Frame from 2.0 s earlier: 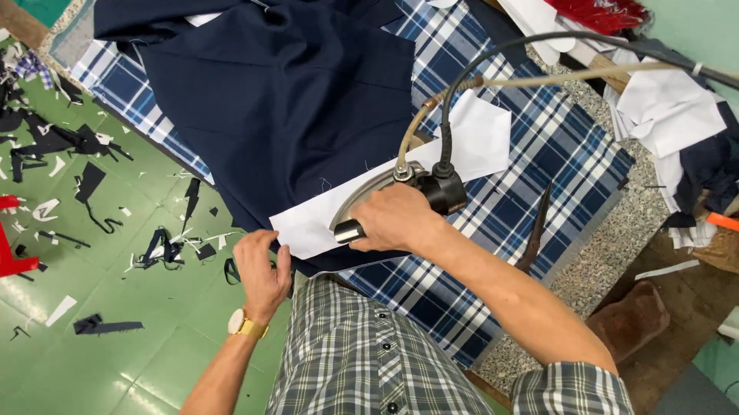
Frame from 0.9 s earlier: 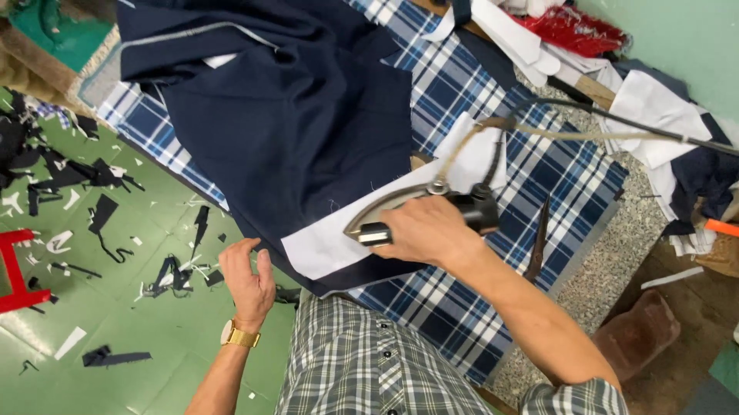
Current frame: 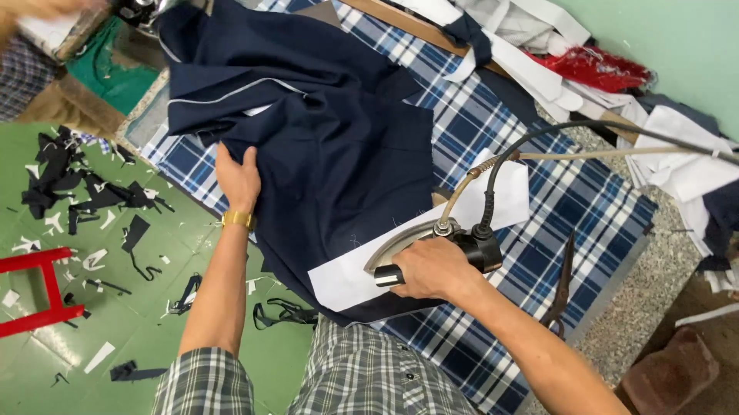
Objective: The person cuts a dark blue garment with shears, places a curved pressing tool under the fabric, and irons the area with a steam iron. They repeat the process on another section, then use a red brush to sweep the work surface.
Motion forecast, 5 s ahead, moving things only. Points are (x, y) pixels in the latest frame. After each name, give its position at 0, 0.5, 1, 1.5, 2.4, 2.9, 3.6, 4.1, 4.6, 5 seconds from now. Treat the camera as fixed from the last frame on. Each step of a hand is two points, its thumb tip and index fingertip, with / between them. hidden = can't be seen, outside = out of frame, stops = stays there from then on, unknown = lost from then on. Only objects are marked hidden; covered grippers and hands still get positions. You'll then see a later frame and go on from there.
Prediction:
steam iron with black handle: (433, 248) (448, 254) (468, 271) (426, 239) (494, 316) (578, 364) (659, 409) outside stops
long white press cloth strip: (418, 226) (418, 226) (418, 226) (418, 226) (418, 226) (418, 226) (444, 235) (457, 229) (573, 213) (614, 143)
dark blue garment: (323, 156) (330, 157) (329, 157) (332, 143) (328, 158) stops
left hand: (251, 147)/(228, 138) (343, 206)/(346, 198) (288, 178)/(292, 175) (293, 184)/(299, 183) (263, 206)/(261, 198) (282, 176)/(272, 167) (366, 259)/(353, 237) (399, 317)/(400, 318) (409, 315)/(410, 304) (412, 302)/(416, 288)
right hand: (398, 284)/(412, 279) (414, 287)/(428, 286) (432, 300)/(443, 296) (381, 275)/(388, 265) (466, 335)/(476, 331) unknown

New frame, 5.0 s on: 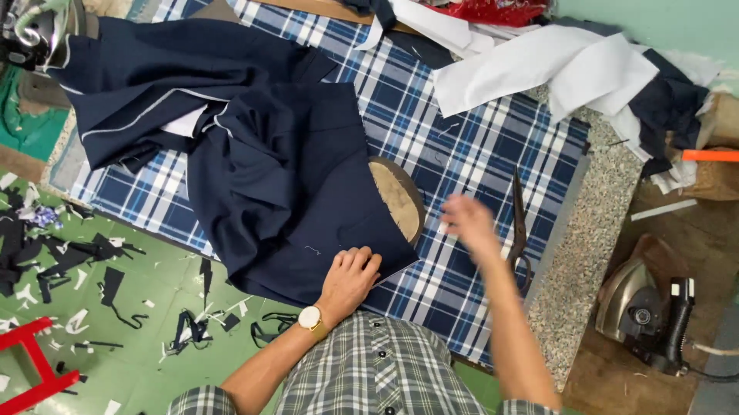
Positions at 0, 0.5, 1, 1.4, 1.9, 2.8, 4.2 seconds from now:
dark blue garment: (260, 150) (268, 153) (271, 154) (271, 154) (275, 159) (272, 153) (290, 172)
tan oval tailor's pressing ham: (395, 202) (446, 216) (587, 138) (626, 139) stops
left hand: (378, 271)/(377, 257) (369, 276)/(368, 267) (377, 293)/(369, 267) (365, 291)/(362, 283) (400, 312)/(392, 300) (372, 199)/(353, 168) (436, 281)/(431, 274)
right hand: (455, 197)/(448, 196) (415, 218)/(409, 212) (622, 169)/(610, 165) (507, 227)/(495, 236) (435, 274)/(433, 284) (439, 279)/(433, 290) (510, 279)/(524, 259)

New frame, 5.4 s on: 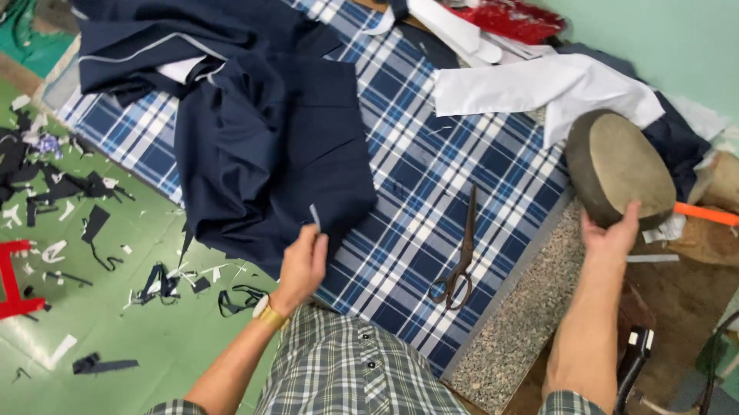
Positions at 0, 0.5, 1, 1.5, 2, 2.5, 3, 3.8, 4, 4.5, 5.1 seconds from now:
long white press cloth strip: (537, 83) (537, 83) (537, 83) (537, 83) (537, 83) (537, 83) (537, 83) (532, 79) (522, 77) (450, 109) (397, 144)
dark blue garment: (254, 127) (258, 111) (252, 125) stops
tan oval tailor's pressing ham: (620, 169) (468, 220) (380, 189) stops
left hand: (324, 241)/(322, 234) (264, 190)/(264, 187) (355, 302)/(357, 280) (327, 234)/(324, 203) (322, 248)/(332, 217) (343, 241)/(340, 191) (343, 242)/(340, 191) (344, 243)/(341, 192) (343, 241)/(340, 190) (373, 171)/(387, 145) (302, 209)/(311, 204)
right hand: (639, 199)/(624, 200) (500, 236)/(528, 247) (432, 213)/(433, 202) (339, 222)/(333, 199) (327, 240)/(336, 195) (334, 252)/(342, 197) (444, 141)/(449, 121) (466, 130)/(462, 114) (445, 120)/(440, 111) (382, 172)/(366, 163) (422, 151)/(415, 150)

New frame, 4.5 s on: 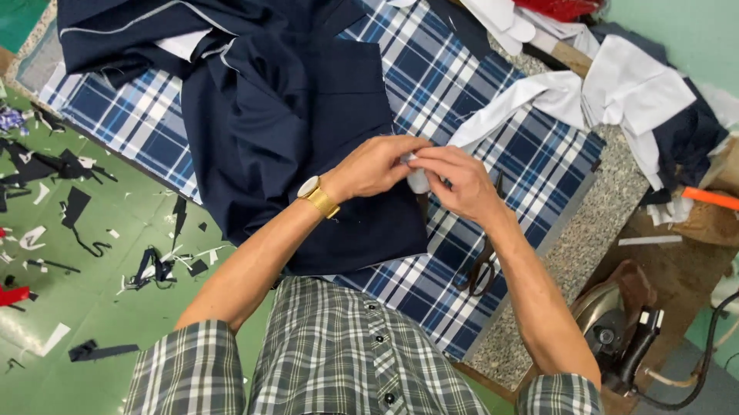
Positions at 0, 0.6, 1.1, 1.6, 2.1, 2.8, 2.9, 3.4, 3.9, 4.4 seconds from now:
steam iron with black handle: (614, 337) (614, 337) (614, 337) (608, 335) (617, 344) (426, 188) (405, 183) (388, 207) (383, 215) (387, 221)
long white press cloth strip: (508, 104) (437, 136) (450, 156) stops
dark blue garment: (271, 115) (271, 115) (271, 115) (271, 115) (271, 115) (271, 115) (271, 115) (273, 107) (270, 99) (270, 99)
left hand: (413, 165)/(429, 139) (339, 208)/(349, 202) (363, 262)/(362, 241) (410, 243)/(407, 200) (347, 275)/(339, 240) (349, 268)/(347, 240) (339, 262)/(334, 240) (265, 217)/(271, 211) (175, 117)/(171, 123) outside
right hand: (426, 168)/(410, 160) (461, 142)/(456, 143) (571, 227)/(586, 214) (631, 317)/(658, 312) (642, 322)/(646, 335) (365, 216)/(398, 203) (352, 223)/(376, 211) (352, 258)/(361, 245) (353, 262)/(359, 251) (352, 272)/(360, 250)

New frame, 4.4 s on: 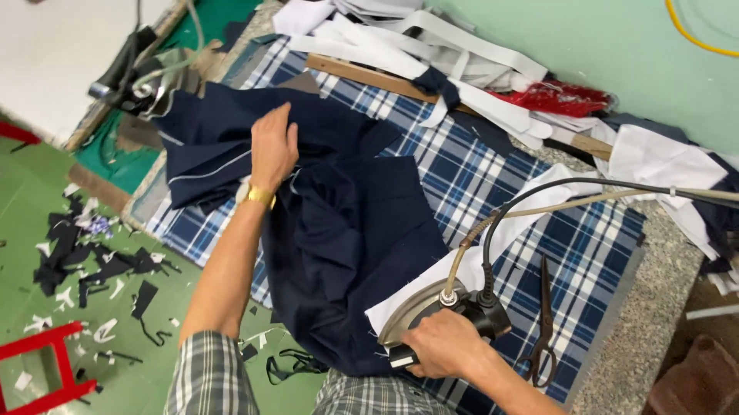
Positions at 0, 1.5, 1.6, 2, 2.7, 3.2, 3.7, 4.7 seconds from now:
steam iron with black handle: (442, 317) (449, 308) (448, 308) (463, 322) outside outside stops
long white press cloth strip: (485, 248) (485, 248) (485, 248) (485, 248) (485, 248) (485, 248) (485, 248) (685, 191)
dark brown rectangular clapper block: (300, 83) hidden hidden (341, 300) (459, 302) (464, 301) (460, 299) (489, 204)
right hand: (414, 370)/(419, 346) (416, 357)/(416, 338) (416, 354)/(418, 339) (428, 362)/(439, 356) outside outside (616, 342)/(610, 336) outside

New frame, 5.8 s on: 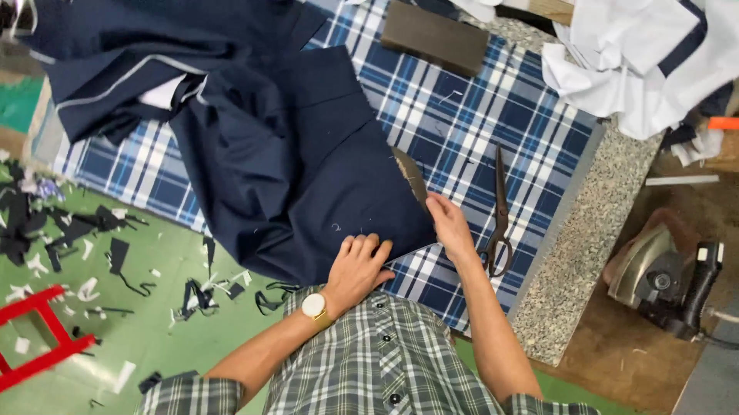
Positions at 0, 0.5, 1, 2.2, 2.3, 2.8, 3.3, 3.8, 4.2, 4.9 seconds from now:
tan oval tailor's pressing ham: (408, 175) (407, 206) (486, 199) (602, 168) stops
large dark tailor's shears: (501, 217) (501, 217) (501, 217) (501, 215) (503, 213) (429, 224) (412, 206) (407, 198) stops
left hand: (391, 269)/(386, 245) (362, 253)/(363, 246) (389, 263)/(383, 255) (423, 257)/(422, 247) (422, 253)/(419, 251) (414, 266)/(412, 266) stops
right hand: (428, 196)/(425, 193) (412, 207)/(411, 198) (543, 205)/(553, 208) (488, 257)/(501, 241) (493, 257)/(506, 236) (443, 247)/(432, 247) (408, 221)/(412, 218) (397, 209)/(404, 206) (393, 207)/(400, 204) (395, 205)/(399, 203)

